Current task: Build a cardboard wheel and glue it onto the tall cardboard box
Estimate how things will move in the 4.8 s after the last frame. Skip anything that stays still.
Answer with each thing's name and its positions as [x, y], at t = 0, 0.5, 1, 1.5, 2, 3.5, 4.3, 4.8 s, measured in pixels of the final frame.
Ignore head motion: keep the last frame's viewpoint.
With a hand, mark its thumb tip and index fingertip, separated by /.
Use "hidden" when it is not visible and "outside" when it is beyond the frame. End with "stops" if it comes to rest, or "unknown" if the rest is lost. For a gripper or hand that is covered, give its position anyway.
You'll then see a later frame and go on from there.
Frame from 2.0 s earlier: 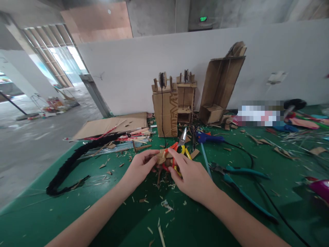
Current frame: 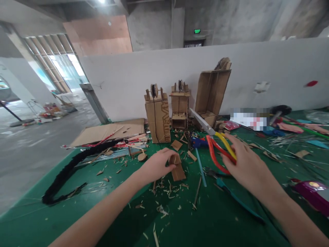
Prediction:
red and yellow scissors: [215, 141] [252, 150] [266, 137] [199, 148] [178, 156] [186, 164] [186, 165] [188, 162]
small cardboard rectangle: [174, 159] [169, 158] [168, 158] [167, 160] [169, 161] [154, 133] [157, 137] [157, 136]
left hand: [175, 165]/[178, 157] [171, 165]/[172, 155] [169, 164]/[169, 153] [166, 158]/[165, 157] [167, 161]/[167, 160] [156, 135]/[153, 139] [160, 138]/[156, 144] [159, 137]/[153, 144]
right hand: [224, 153]/[224, 134] [257, 155]/[260, 150] [249, 143]/[263, 140] [187, 150]/[192, 146] [179, 165]/[177, 153] [181, 178]/[178, 156] [181, 175]/[179, 160] [182, 165]/[183, 166]

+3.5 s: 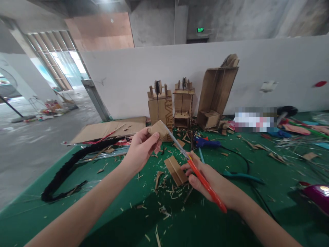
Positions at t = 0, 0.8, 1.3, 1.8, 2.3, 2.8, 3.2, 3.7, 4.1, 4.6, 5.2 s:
small cardboard rectangle: [159, 130] [162, 135] [162, 134] [160, 135] [159, 133] [160, 133] [159, 132] [160, 133] [160, 132] [161, 135] [164, 137]
left hand: [161, 133]/[158, 137] [165, 136]/[160, 142] [164, 135]/[158, 143] [163, 136]/[162, 139] [161, 134]/[159, 139] [163, 135]/[166, 136] [161, 133]/[160, 137] [163, 135]/[162, 139] [162, 134]/[161, 138] [164, 135]/[162, 142] [165, 138]/[163, 146]
right hand: [187, 179]/[182, 155] [186, 175]/[184, 160] [187, 165]/[188, 166] [190, 176]/[184, 159] [188, 180]/[184, 153] [187, 180]/[184, 152] [188, 180]/[182, 155] [188, 180]/[184, 153] [187, 181]/[184, 153] [184, 173]/[185, 160] [190, 166]/[190, 161]

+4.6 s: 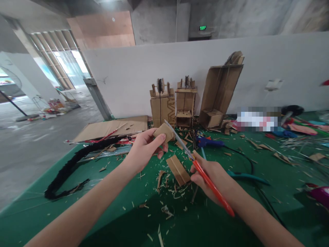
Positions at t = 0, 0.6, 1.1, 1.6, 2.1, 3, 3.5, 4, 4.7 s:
red and yellow scissors: [196, 165] [200, 160] [219, 152] [216, 153] [213, 157] [205, 160] [209, 156] stops
small cardboard rectangle: [164, 133] [167, 136] [175, 137] [180, 137] [178, 149] [188, 160] stops
small cardboard rectangle: [180, 144] [180, 144] [180, 144] [189, 144] [197, 152] [200, 159] hidden hidden hidden
left hand: [167, 134]/[166, 141] [169, 137]/[166, 145] [184, 145]/[183, 138] [187, 141]/[183, 135] [180, 151]/[181, 144] [186, 159]/[192, 151] [191, 171]/[195, 147] [194, 175]/[193, 154] [193, 162]/[191, 165]
right hand: [188, 173]/[188, 159] [194, 165]/[193, 161] [212, 152]/[199, 150] [204, 150]/[199, 150] [193, 156]/[193, 150] [194, 169]/[189, 161] [194, 161]/[191, 149] [194, 159]/[191, 149] [195, 160]/[193, 146]

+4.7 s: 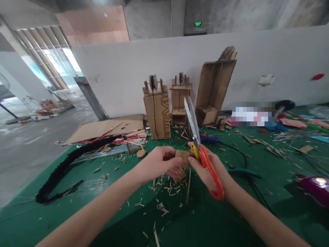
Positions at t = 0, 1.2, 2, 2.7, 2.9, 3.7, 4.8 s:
red and yellow scissors: [200, 152] [192, 161] [191, 162] [191, 161] [197, 157] [199, 154] [197, 152]
small cardboard rectangle: [182, 158] [158, 128] [159, 131] [163, 130] [169, 127] [165, 131] hidden
left hand: [185, 159]/[184, 162] [159, 129]/[158, 135] [159, 131]/[159, 137] [164, 131]/[162, 140] [169, 129]/[168, 136] [164, 132]/[163, 138] [157, 147]/[154, 143]
right hand: [189, 157]/[187, 143] [182, 173]/[185, 149] [181, 168]/[183, 155] [183, 165]/[186, 163] [188, 157]/[192, 163] [189, 165]/[185, 162] [190, 154]/[197, 154]

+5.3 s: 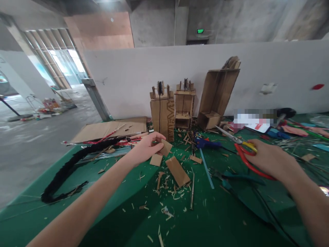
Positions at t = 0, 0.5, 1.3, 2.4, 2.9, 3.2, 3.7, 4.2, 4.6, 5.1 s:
red and yellow scissors: [243, 148] [206, 156] [203, 161] [201, 161] [250, 163] [271, 164] [273, 170] stops
blue hot glue gun: [207, 144] [207, 144] [207, 144] [207, 144] [207, 144] [207, 144] [207, 144] [207, 144] [203, 143] [213, 131]
small cardboard rectangle: [166, 148] [167, 136] [170, 137] [174, 141] [169, 141] [169, 146] [171, 153] [172, 154] [167, 146] [164, 142]
left hand: [165, 144]/[166, 141] [166, 139]/[160, 137] [171, 139]/[172, 136] [173, 142]/[176, 141] [167, 144]/[168, 139] unknown
right hand: [242, 147]/[246, 143] [202, 163]/[201, 148] [200, 173]/[193, 152] [198, 166]/[198, 157] unknown

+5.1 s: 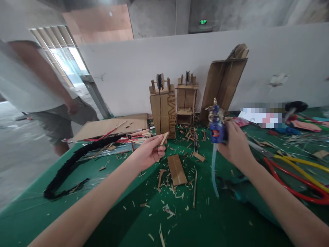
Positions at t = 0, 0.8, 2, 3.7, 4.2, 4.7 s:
blue hot glue gun: [217, 127] [196, 155] [193, 162] hidden [198, 160] [206, 149]
small cardboard rectangle: [164, 139] [165, 138] [164, 138] [165, 139] [164, 138] [166, 146]
left hand: [163, 136]/[166, 137] [163, 135]/[166, 135] [163, 136]/[168, 135] [164, 137]/[168, 136] [164, 137]/[166, 138] [167, 146]/[169, 146]
right hand: [215, 136]/[214, 126] [187, 157]/[193, 159] [190, 166]/[190, 168] unknown

